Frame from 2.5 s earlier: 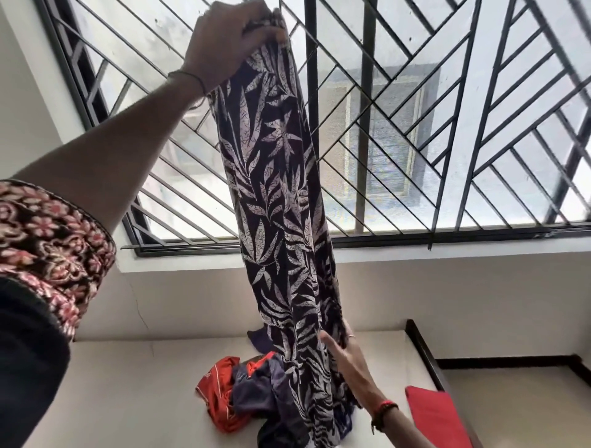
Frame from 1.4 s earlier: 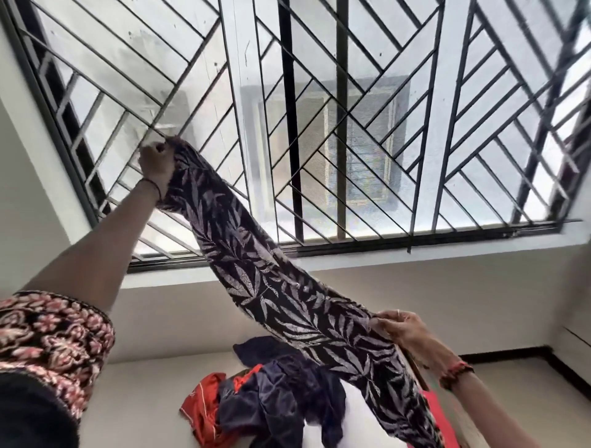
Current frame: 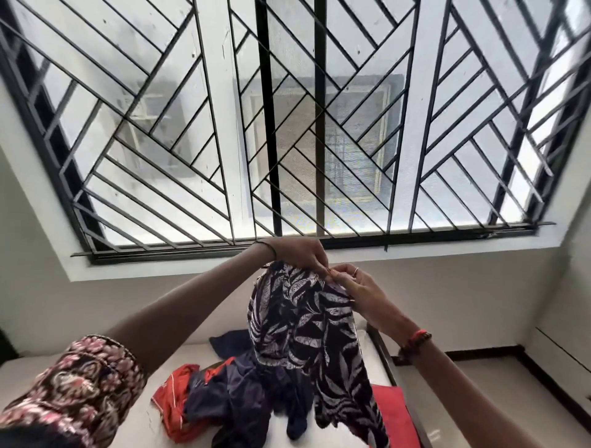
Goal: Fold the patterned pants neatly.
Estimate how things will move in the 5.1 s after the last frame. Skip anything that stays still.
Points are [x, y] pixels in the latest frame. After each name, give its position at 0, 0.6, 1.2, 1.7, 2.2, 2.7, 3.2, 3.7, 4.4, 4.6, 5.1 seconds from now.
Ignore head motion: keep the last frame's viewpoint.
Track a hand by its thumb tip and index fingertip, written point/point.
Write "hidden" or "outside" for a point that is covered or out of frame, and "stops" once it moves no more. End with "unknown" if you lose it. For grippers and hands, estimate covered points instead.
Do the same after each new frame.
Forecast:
black and white leaf-patterned pants: [309, 319] [303, 262] [287, 224] [275, 221] [274, 226] [274, 243] [276, 247] [273, 248] [277, 242] [278, 242] [274, 237]
left hand: [329, 275]/[323, 277] [314, 206]/[312, 205] [291, 139]/[293, 138] [275, 135]/[273, 133] [269, 132]/[267, 132] [266, 150]/[268, 151] [265, 158]/[264, 159] [272, 167]/[271, 166] [269, 157]/[271, 157] [273, 163]/[269, 164] [274, 156]/[276, 157]
right hand: [327, 275]/[326, 274] [330, 321]/[333, 300] [340, 306]/[325, 331] [333, 328]/[321, 325] [332, 345]/[319, 324] [321, 336]/[319, 318] [318, 358]/[330, 350] [313, 356]/[314, 348] [347, 294]/[340, 292] [336, 303]/[342, 285] [320, 340]/[323, 303]

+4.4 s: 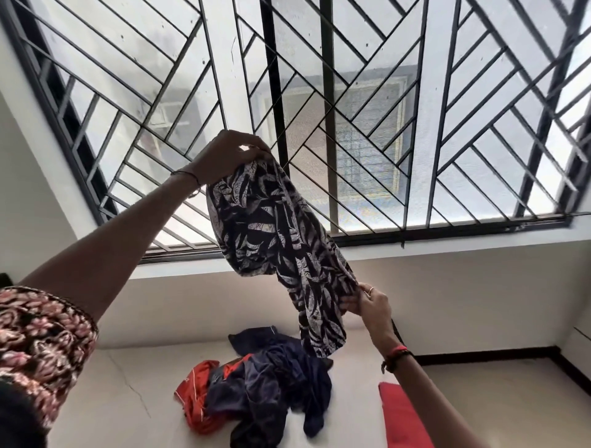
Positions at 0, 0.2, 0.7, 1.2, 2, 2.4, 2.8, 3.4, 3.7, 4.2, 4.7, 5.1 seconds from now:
black and white leaf-patterned pants: [282, 240] [282, 240] [279, 235] [271, 262] [342, 419] [346, 371] [358, 397] [327, 402] [331, 392] [334, 423] [329, 404] [333, 380]
left hand: [270, 157]/[271, 156] [272, 162]/[270, 163] [274, 155]/[277, 156] [243, 205]/[244, 207] [275, 297]/[275, 304] [289, 313]/[290, 313] [287, 312]/[289, 317] [313, 339]/[326, 339] [308, 338]/[322, 336] [327, 368]/[324, 342] [331, 352]/[327, 345] [316, 412]/[326, 397]
right hand: [356, 291]/[348, 289] [343, 300]/[350, 283] [328, 337]/[331, 301] [386, 305]/[388, 304] [414, 318]/[419, 320] [406, 309]/[405, 306] [377, 293]/[389, 299] [333, 338]/[326, 329] [330, 353]/[319, 326] [332, 363]/[326, 339] [356, 359]/[347, 352] [349, 416]/[339, 399]

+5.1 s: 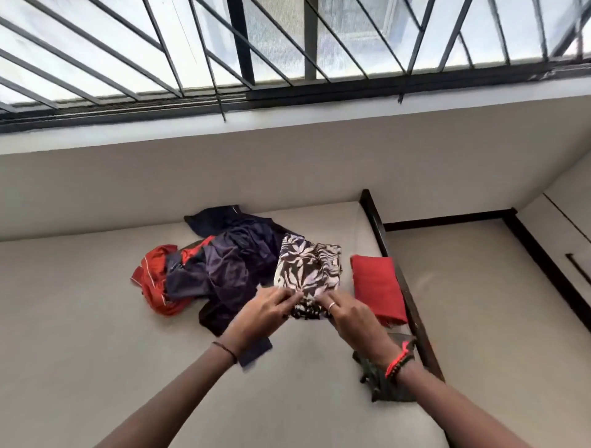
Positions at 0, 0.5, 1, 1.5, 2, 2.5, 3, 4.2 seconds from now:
black and white leaf-patterned pants: [308, 272] [313, 380] [312, 384] [312, 382] [312, 377] [312, 374] [312, 352] [315, 376]
left hand: [288, 313]/[300, 295] outside [269, 323]/[275, 320] [287, 301]/[289, 298] [288, 297]/[287, 299] [288, 305]/[284, 299] [282, 297]/[282, 294] [300, 344]/[297, 331]
right hand: [328, 314]/[316, 298] outside [348, 329]/[343, 330] [336, 302]/[342, 299] [327, 298]/[336, 285] [334, 311]/[337, 300] [341, 296]/[342, 292] [333, 347]/[334, 336]

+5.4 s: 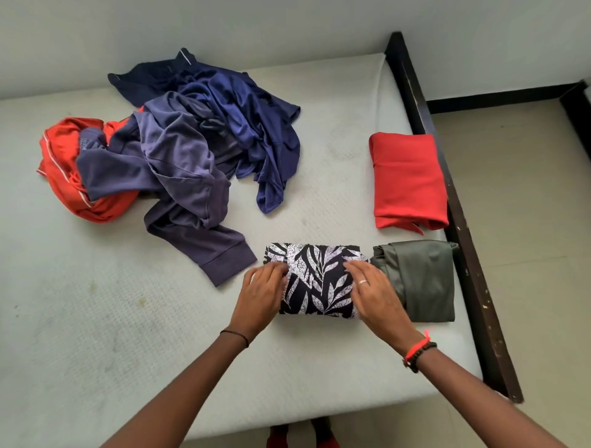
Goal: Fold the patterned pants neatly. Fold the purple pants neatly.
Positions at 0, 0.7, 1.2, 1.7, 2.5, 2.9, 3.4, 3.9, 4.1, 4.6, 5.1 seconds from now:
black and white leaf-patterned pants: [315, 280] [312, 282] [315, 283] [337, 288] [341, 298] [337, 312] [337, 312] [337, 312] [337, 312] hidden hidden
purple pants: [171, 171] [171, 171] [171, 171] [171, 171] [171, 171] [171, 171] [173, 168] [146, 155] [125, 134] outside hidden
left hand: [282, 278]/[287, 270] [297, 278]/[280, 259] [317, 298]/[299, 306] [326, 290]/[315, 280] [300, 292]/[295, 291] [202, 236]/[204, 237] [191, 196]/[190, 203] [155, 181]/[150, 200] [97, 139]/[83, 163] unknown
right hand: [355, 283]/[346, 262] [313, 276]/[321, 247] [311, 276]/[327, 252] [348, 292]/[361, 280] [374, 304]/[380, 291] [289, 239]/[289, 242] [202, 189]/[210, 198] [180, 180]/[184, 188] [133, 165]/[138, 151] unknown

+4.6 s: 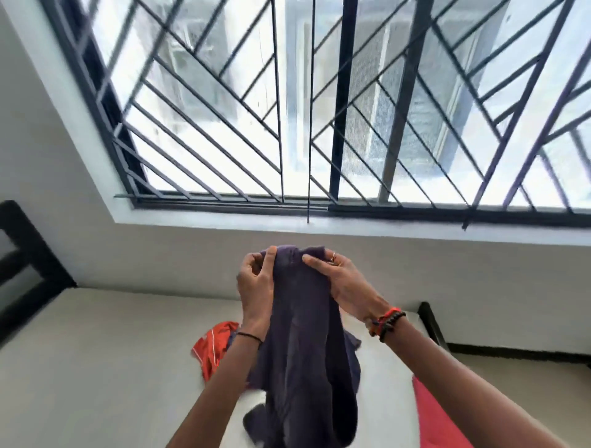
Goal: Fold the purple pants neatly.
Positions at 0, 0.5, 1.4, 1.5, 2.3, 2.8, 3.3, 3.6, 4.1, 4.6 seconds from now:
purple pants: [305, 346] [303, 275] [401, 241] [409, 242] [379, 236] [392, 242] [389, 199] [399, 189] [405, 200] [413, 235]
left hand: [271, 249]/[273, 261] [311, 27]/[332, 55] outside outside [437, 10]/outside [332, 119]/[324, 102] [306, 27]/outside [317, 10]/outside outside outside
right hand: [304, 261]/[297, 257] [294, 75]/[286, 67] outside outside [456, 210]/[479, 220] [520, 132]/[541, 84] [554, 28]/outside [583, 7]/outside outside outside

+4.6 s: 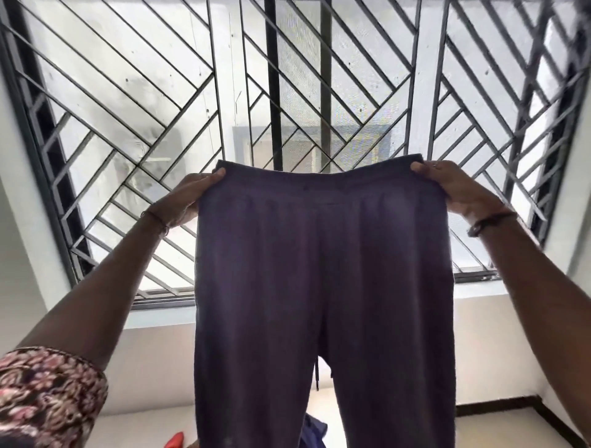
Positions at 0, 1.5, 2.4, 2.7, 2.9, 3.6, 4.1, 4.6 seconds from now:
purple pants: [325, 309] [325, 333] [318, 319] [311, 317] [306, 317] [310, 298] [308, 298] [296, 320]
left hand: [227, 173]/[236, 189] [308, 210]/[322, 206] [341, 183]/[332, 195] [345, 182]/[344, 181] [333, 179]/[333, 174] [309, 149]/[300, 152] [317, 135]/[306, 134] [256, 180]/[239, 183]
right hand: [408, 165]/[400, 176] [304, 188]/[325, 204] [341, 163]/[330, 168] [365, 179]/[355, 187] [354, 248]/[351, 242] [362, 318]/[357, 323] [341, 334]/[342, 324] [351, 334]/[351, 345]

